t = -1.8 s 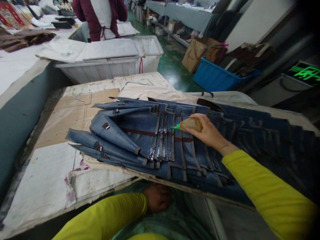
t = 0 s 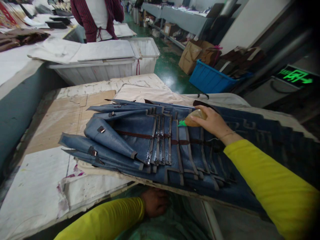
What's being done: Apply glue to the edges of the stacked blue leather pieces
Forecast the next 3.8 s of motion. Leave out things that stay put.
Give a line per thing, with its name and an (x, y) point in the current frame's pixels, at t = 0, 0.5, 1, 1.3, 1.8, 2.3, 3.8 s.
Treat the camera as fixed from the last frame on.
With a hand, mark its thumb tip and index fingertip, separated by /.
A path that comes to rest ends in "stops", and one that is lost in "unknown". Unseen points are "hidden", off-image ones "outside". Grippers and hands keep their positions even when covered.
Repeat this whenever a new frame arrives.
glue squeeze bottle with green nozzle: (194, 119) (196, 124) (197, 134) (199, 136) (202, 148) (209, 159) (201, 144)
right hand: (192, 118)/(193, 108) (194, 125)/(195, 114) (196, 133)/(195, 122) (198, 137)/(196, 125) (202, 146)/(199, 136) (211, 158)/(205, 145) (199, 150)/(200, 135)

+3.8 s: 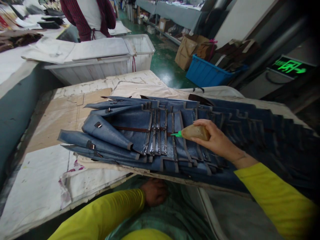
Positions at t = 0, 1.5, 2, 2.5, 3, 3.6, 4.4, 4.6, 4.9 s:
glue squeeze bottle with green nozzle: (193, 133) (187, 113) (193, 104) (190, 105) (194, 109) (199, 120) (206, 133) (209, 140) (215, 147)
right hand: (192, 138)/(192, 125) (184, 114)/(185, 104) (189, 104)/(193, 92) (185, 107)/(188, 95) (189, 110)/(192, 99) (196, 122)/(196, 111) (204, 136)/(203, 124) (207, 138)/(206, 127) (215, 144)/(211, 135)

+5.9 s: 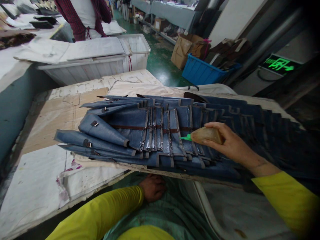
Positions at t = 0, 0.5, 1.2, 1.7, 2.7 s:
glue squeeze bottle with green nozzle: (204, 136) (208, 146) (199, 134) (196, 130) (183, 104)
right hand: (204, 141)/(205, 127) (211, 146)/(207, 134) (198, 138)/(198, 125) (195, 135)/(195, 122) (179, 107)/(180, 97)

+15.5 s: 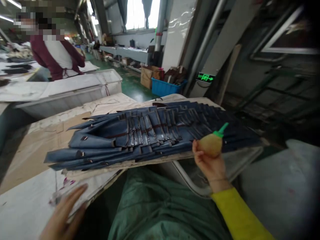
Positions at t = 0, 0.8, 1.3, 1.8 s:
glue squeeze bottle with green nozzle: (212, 143) (204, 187) (209, 183) (204, 177)
left hand: (101, 204)/(104, 183) (207, 197)/(195, 175) (217, 196)/(205, 175) (211, 191)/(201, 170)
right hand: (212, 147)/(205, 140) (214, 186)/(199, 177) (235, 228)/(228, 225) (212, 237)/(210, 231)

